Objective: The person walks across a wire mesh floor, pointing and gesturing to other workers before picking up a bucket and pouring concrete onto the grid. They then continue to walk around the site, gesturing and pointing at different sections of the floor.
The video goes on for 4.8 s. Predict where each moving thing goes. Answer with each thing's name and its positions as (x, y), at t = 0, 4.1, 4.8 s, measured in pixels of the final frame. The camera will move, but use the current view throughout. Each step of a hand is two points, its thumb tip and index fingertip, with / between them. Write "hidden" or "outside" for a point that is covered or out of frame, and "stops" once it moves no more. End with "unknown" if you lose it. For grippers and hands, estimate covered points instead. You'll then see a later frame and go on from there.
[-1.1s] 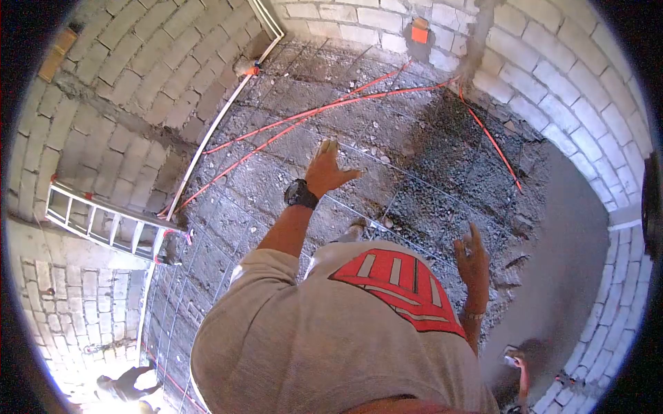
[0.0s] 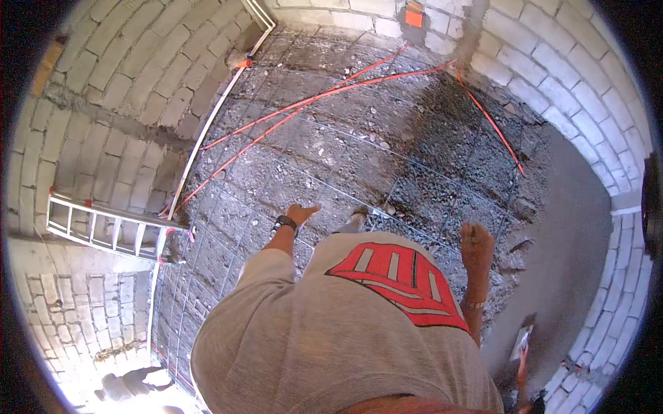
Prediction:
left hand: (314, 210)/(302, 204) (278, 181)/(278, 178) (277, 187)/(279, 186)
right hand: (466, 229)/(468, 233) (414, 232)/(418, 236) (423, 228)/(420, 235)

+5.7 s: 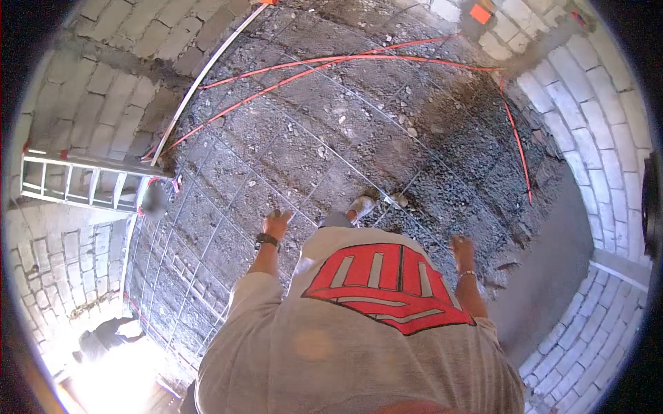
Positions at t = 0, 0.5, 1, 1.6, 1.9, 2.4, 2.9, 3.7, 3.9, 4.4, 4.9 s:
left hand: (289, 214)/(283, 219) (291, 230)/(291, 225) (288, 200)/(288, 197) (286, 219)/(281, 218) (289, 207)/(284, 205) (290, 194)/(289, 187) (367, 132)/(369, 127) (491, 246)/(491, 236) (498, 267)/(500, 254) (489, 286)/(491, 278) (473, 328)/(477, 322)
right hand: (451, 239)/(453, 239) (456, 241)/(458, 243) (456, 222)/(458, 226) (448, 219)/(451, 223) (452, 220)/(456, 224) (463, 227)/(464, 230) (398, 331)/(397, 333) (382, 357)/(378, 357) (356, 340)/(353, 339) (355, 348)/(351, 341) (340, 303)/(337, 295)

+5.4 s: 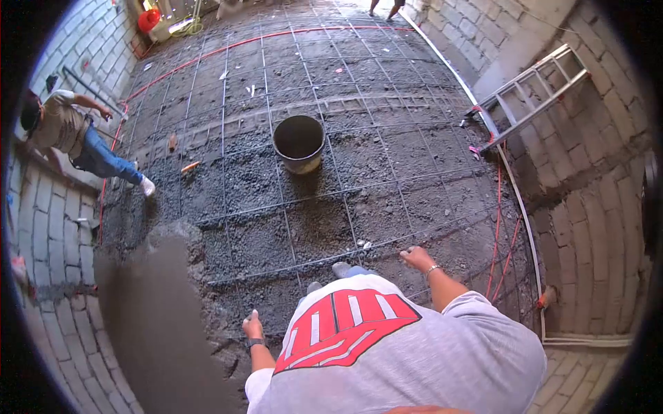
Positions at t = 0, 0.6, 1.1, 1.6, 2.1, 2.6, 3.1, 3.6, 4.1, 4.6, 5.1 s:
left hand: (255, 310)/(255, 317) (242, 309)/(249, 316) (250, 317)/(244, 323) (249, 308)/(240, 308) (252, 324)/(250, 329) (251, 323)/(248, 326) (251, 324)/(249, 327) (251, 327)/(251, 331) (249, 326)/(249, 331) stops
right hand: (400, 254)/(407, 256) (410, 273)/(413, 277) (397, 274)/(402, 279) (398, 282)/(401, 285) (393, 281)/(395, 285) (390, 280)/(391, 285) (392, 276)/(394, 278) (391, 275)/(394, 278) (386, 277)/(388, 279) (374, 270)/(378, 274) (381, 260)/(388, 260)

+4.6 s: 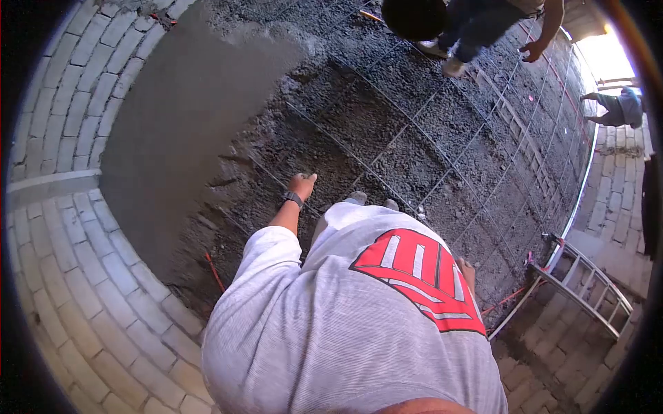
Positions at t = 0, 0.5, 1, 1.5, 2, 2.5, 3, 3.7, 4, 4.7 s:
left hand: (316, 175)/(308, 180) (317, 173)/(311, 179) (346, 139)/(336, 145) (381, 103)/(370, 109) (366, 79)/(360, 89) (360, 125)/(351, 137) (385, 89)/(378, 98) (360, 127)/(347, 137) (366, 127)/(358, 138) (356, 138)/(345, 152)
right hand: (461, 256)/(458, 261) (462, 252)/(462, 257) (491, 186)/(490, 189) (506, 149)/(504, 155) (500, 149)/(501, 148) (502, 129)/(502, 135) (510, 129)/(510, 136) (501, 146)/(501, 150) (502, 137)/(503, 140) (502, 132)/(504, 135)

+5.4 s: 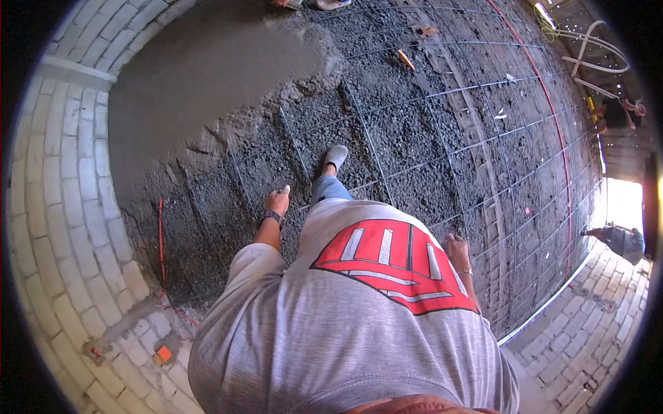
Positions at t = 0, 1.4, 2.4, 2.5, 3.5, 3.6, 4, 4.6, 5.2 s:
black plastic bucket: (290, 3) (290, 3) (290, 3) (290, 3) (339, 4) (344, 5) (369, 8) (382, 68) (380, 63)
left hand: (287, 184)/(281, 193) (274, 102)/(265, 115) (288, 16)/(277, 26) (292, 15)/(279, 23) unknown
right hand: (448, 234)/(446, 239) (444, 227)/(442, 232) (442, 150)/(442, 157) (441, 154)/(441, 161) (441, 144)/(438, 153) (441, 146)/(437, 154) (441, 154)/(439, 161) (416, 211)/(415, 218) (402, 216)/(396, 223)

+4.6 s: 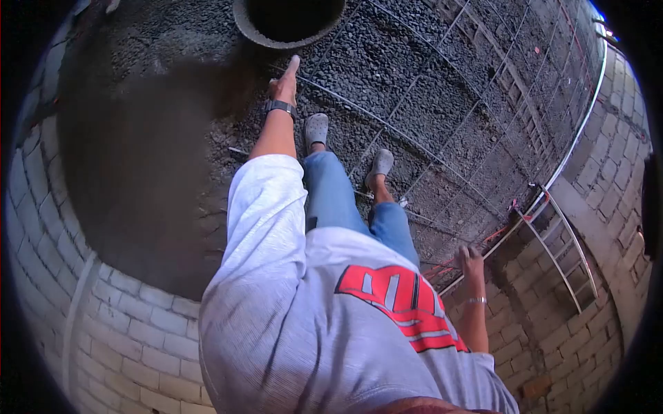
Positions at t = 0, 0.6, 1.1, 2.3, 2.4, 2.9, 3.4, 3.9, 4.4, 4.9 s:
black plastic bucket: (288, 19) (288, 4) (319, 17) (574, 49) (576, 50) (561, 59) stops
left hand: (298, 60)/(275, 80) (296, 43)/(294, 38) (299, 40)/(298, 40) (578, 50)/(575, 47) (579, 51)/(576, 50) (561, 56)/(557, 57) (593, 75)/(582, 70) (598, 186)/(595, 185) (593, 235)/(586, 242) (584, 138)/(583, 135)
right hand: (461, 248)/(462, 251) (448, 248)/(445, 256) (460, 276)/(455, 281) (551, 215)/(548, 216) (566, 206)/(562, 208) (578, 193)/(574, 196) (575, 195)/(571, 198) (600, 214)/(599, 213) (593, 236)/(590, 234) (516, 221)/(511, 219)

